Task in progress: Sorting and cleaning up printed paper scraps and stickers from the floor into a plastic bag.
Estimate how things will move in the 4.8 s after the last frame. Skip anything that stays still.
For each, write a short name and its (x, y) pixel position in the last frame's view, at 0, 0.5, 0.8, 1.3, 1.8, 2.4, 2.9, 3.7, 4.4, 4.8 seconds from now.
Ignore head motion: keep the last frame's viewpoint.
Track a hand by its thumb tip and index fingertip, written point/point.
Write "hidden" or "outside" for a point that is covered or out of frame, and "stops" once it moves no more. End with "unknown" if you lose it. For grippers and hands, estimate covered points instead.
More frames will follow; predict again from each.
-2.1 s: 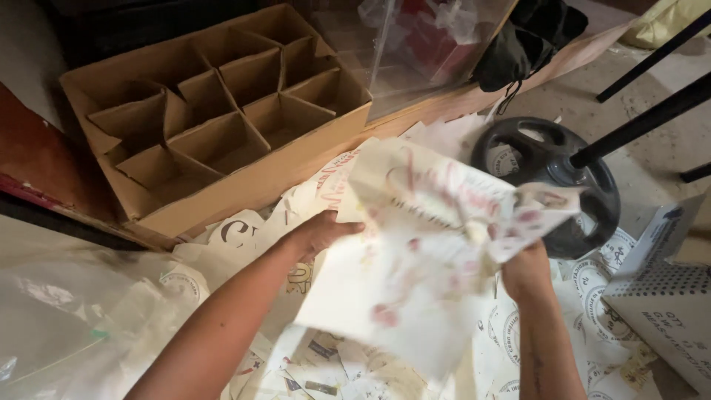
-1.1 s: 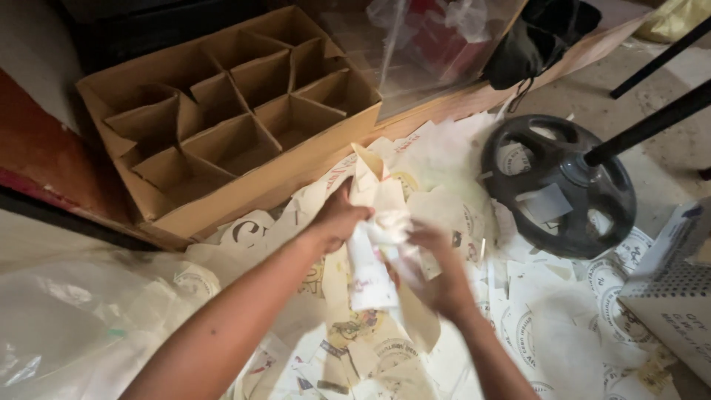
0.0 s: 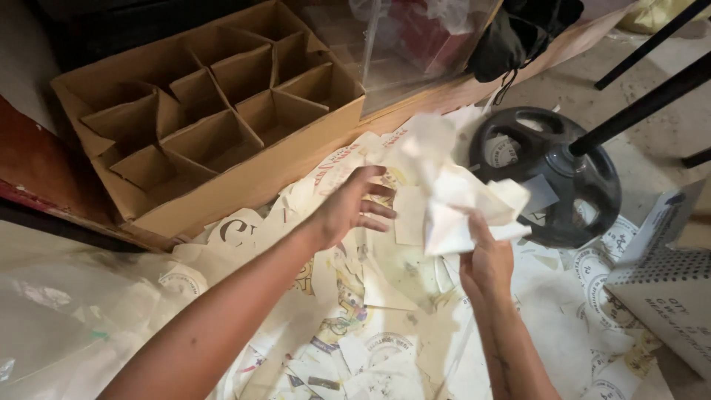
crumpled printed paper wad: (461, 200) (417, 210) (396, 189) (395, 217) (413, 220) (421, 224) (464, 210) (433, 207) (381, 194) (390, 227)
paper sheets with yellow and purple logos: hidden hidden hidden (319, 266) (319, 266) (321, 260) (369, 170) (411, 148) (393, 178) (418, 221)
left hand: (383, 182)/(394, 182) (413, 232)/(403, 190) (379, 197)/(374, 175) (342, 196)/(352, 195) (280, 252)/(291, 215) (278, 242)/(285, 234) (334, 175)/(331, 173) (387, 191)/(395, 186) (368, 200)/(370, 187) (377, 226)/(394, 198)
right hand: (475, 216)/(476, 205) (422, 211)/(406, 205) (389, 224)/(442, 168) (386, 220)/(403, 194) (410, 218)/(423, 199) (418, 220)/(432, 201) (462, 207)/(476, 189) (427, 209)/(481, 192) (419, 226)/(430, 188) (472, 216)/(444, 201)

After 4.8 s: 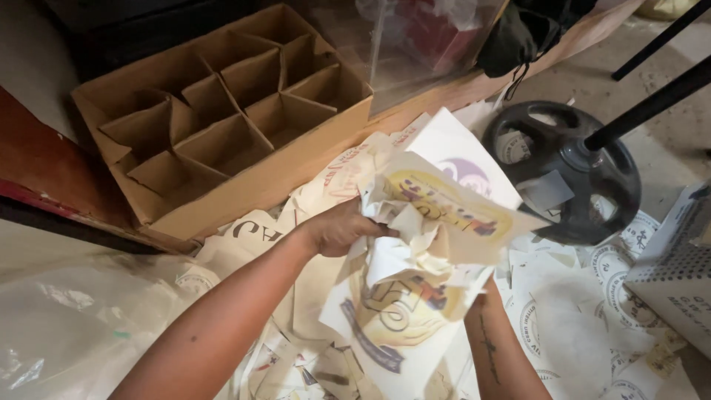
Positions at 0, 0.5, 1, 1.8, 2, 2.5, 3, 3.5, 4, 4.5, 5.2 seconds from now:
crumpled printed paper wad: (405, 233) (371, 221) (374, 222) (383, 179) (356, 176) (353, 175) (354, 158) (356, 162) (402, 168) (333, 155) outside
paper sheets with yellow and purple logos: (433, 228) (378, 271) (382, 277) hidden hidden hidden hidden hidden hidden hidden hidden
paper sheet with round yellow logo: (317, 294) (317, 294) (317, 294) (317, 294) (317, 294) (329, 284) (235, 178) (338, 172) (344, 172) hidden hidden
left hand: (394, 233)/(411, 205) (371, 211)/(382, 202) (380, 191)/(398, 189) (379, 196)/(367, 160) (350, 182)/(340, 148) (346, 182)/(333, 152) (368, 171)/(351, 146) (366, 183)/(345, 151) (383, 185)/(381, 154) (331, 178)/(322, 148) outside
right hand: (490, 223)/(460, 207) (388, 310)/(390, 215) (399, 273)/(393, 243) (383, 239)/(386, 202) (371, 266)/(387, 242) (381, 279)/(394, 269) (371, 218)/(381, 207) (385, 222)/(399, 182) (381, 215)/(410, 173) (352, 194)/(349, 178) outside

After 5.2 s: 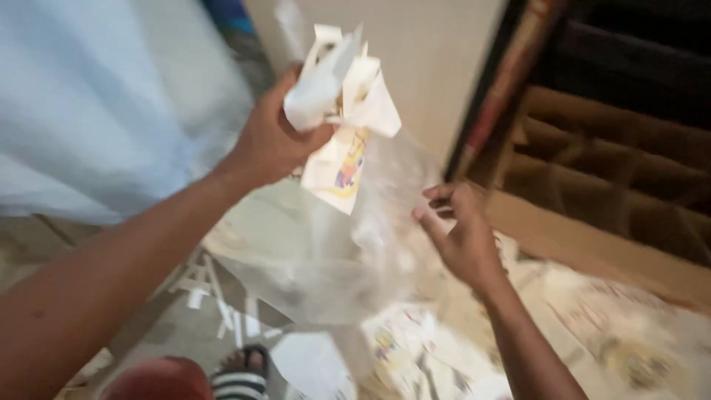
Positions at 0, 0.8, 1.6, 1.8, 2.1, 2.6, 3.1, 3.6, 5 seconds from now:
crumpled printed paper wad: (342, 106) (344, 217) hidden hidden hidden hidden hidden hidden hidden
large clear plastic bag: (328, 233) (303, 218) (296, 227) (301, 234) (287, 223) (299, 212) stops
left hand: (337, 136)/(320, 78) (339, 234)/(363, 217) (368, 210)/(362, 187) (366, 224)/(366, 202) (343, 217)/(359, 196) (407, 224)/(389, 221) (443, 342)/(441, 335) (409, 332)/(411, 327) (466, 226)/(455, 224)
right hand: (413, 218)/(428, 194) (431, 185)/(427, 181) (360, 230)/(370, 180) (372, 225)/(375, 188) (396, 243)/(405, 213) (455, 324)/(463, 319) (397, 394)/(403, 348) (415, 369)/(412, 348) (518, 289)/(533, 299)

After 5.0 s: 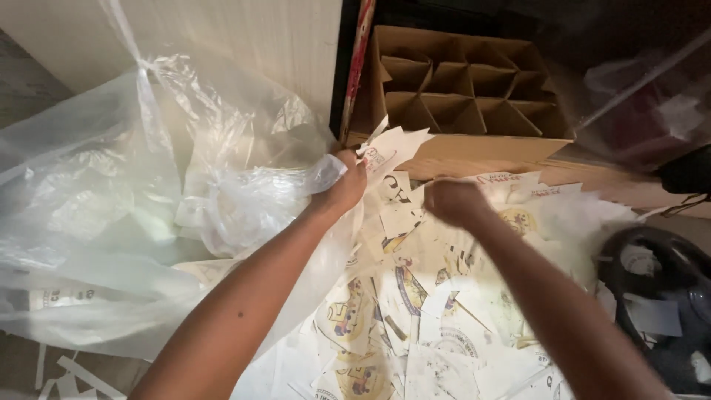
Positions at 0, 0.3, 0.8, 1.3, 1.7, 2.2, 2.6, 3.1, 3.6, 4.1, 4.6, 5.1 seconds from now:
stack of red and purple printed paper scraps: (383, 158) (378, 165) (378, 165) (398, 198) (404, 198) (417, 177) (374, 191) (369, 190) (385, 206) (407, 185) (409, 205) (461, 201)
paper scrap with round red and purple logo: hidden (396, 223) (389, 215) (469, 215) (475, 211) (420, 183) hidden hidden hidden hidden hidden hidden
left hand: (365, 162)/(353, 165) (361, 166)/(354, 164) (361, 168)/(353, 151) (386, 188)/(380, 182) (393, 195)/(392, 194) (412, 173)/(402, 180) (364, 182)/(359, 177) (359, 189)/(353, 185) (380, 197)/(374, 190) (403, 186)/(394, 196) (405, 199)/(401, 199) (418, 229)/(414, 235)
right hand: (424, 203)/(437, 207) (372, 252)/(390, 245) (372, 240)/(380, 249) (482, 200)/(489, 204) (500, 189)/(512, 190) (407, 203)/(409, 189) (431, 203)/(433, 202) (403, 219)/(400, 194) (461, 207)/(470, 209) (403, 212)/(406, 199) (397, 219)/(417, 193) (467, 207)/(469, 202)

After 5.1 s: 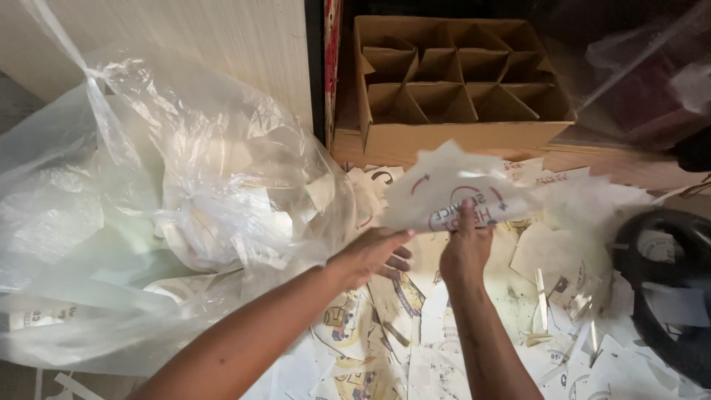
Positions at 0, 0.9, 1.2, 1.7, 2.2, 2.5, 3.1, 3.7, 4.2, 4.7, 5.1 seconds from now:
large clear plastic bag: (156, 222) (156, 222) (156, 222) (156, 222) (156, 222) (156, 222) (156, 222) (132, 259) (116, 259) (99, 263) (99, 263)
stack of red and purple printed paper scraps: (455, 198) (416, 198) (406, 177) (404, 155) (360, 135) (246, 112) (73, 247) (98, 259) (118, 254) (151, 251) (186, 236)
left hand: (410, 230)/(407, 236) (438, 239)/(421, 180) (422, 207)/(412, 194) (391, 168)/(397, 153) (332, 154)/(342, 107) (239, 143)/(245, 88) (75, 269)/(72, 232) (107, 289)/(82, 256) (129, 289)/(101, 256) (161, 283)/(130, 231) (193, 269)/(167, 222)
right hand: (462, 204)/(464, 199) (411, 231)/(426, 207) (412, 225)/(424, 193) (439, 173)/(431, 158) (357, 204)/(376, 146) (271, 184)/(272, 138) (157, 284)/(154, 255) (198, 218)/(199, 202) (198, 199)/(208, 195) outside outside

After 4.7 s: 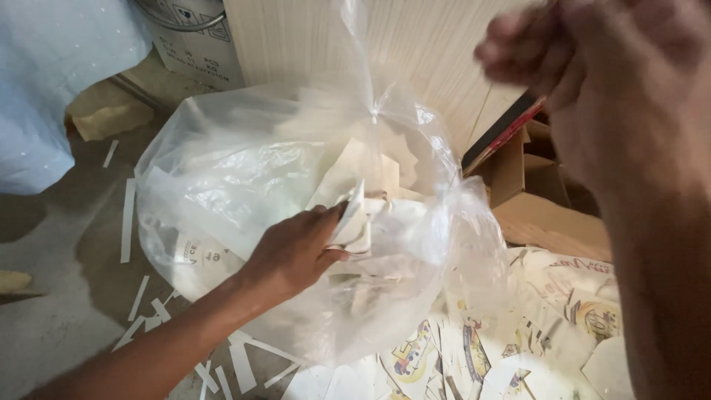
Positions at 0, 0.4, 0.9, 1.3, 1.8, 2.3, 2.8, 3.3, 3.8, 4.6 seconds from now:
large clear plastic bag: (306, 217) (306, 217) (304, 216) (308, 223) (301, 219) (329, 228) (496, 285) stops
stack of red and purple printed paper scraps: (351, 226) (372, 224) hidden hidden hidden hidden hidden hidden hidden hidden
left hand: (345, 254)/(344, 203) (365, 254)/(362, 206) (378, 225)/(372, 195) (374, 209)/(365, 174) (358, 201)/(366, 185) (371, 200)/(362, 187) (533, 260)/(526, 243) (557, 265)/(539, 263) (405, 195)/(387, 186) outside
right hand: (573, 12)/(538, 16) (689, 16)/(656, 38) (384, 222)/(379, 211) (377, 235)/(393, 195) (404, 238)/(401, 213) (542, 287)/(538, 275) (603, 322)/(603, 321) (666, 304)/(654, 301) (542, 299)/(546, 301) (692, 356)/outside

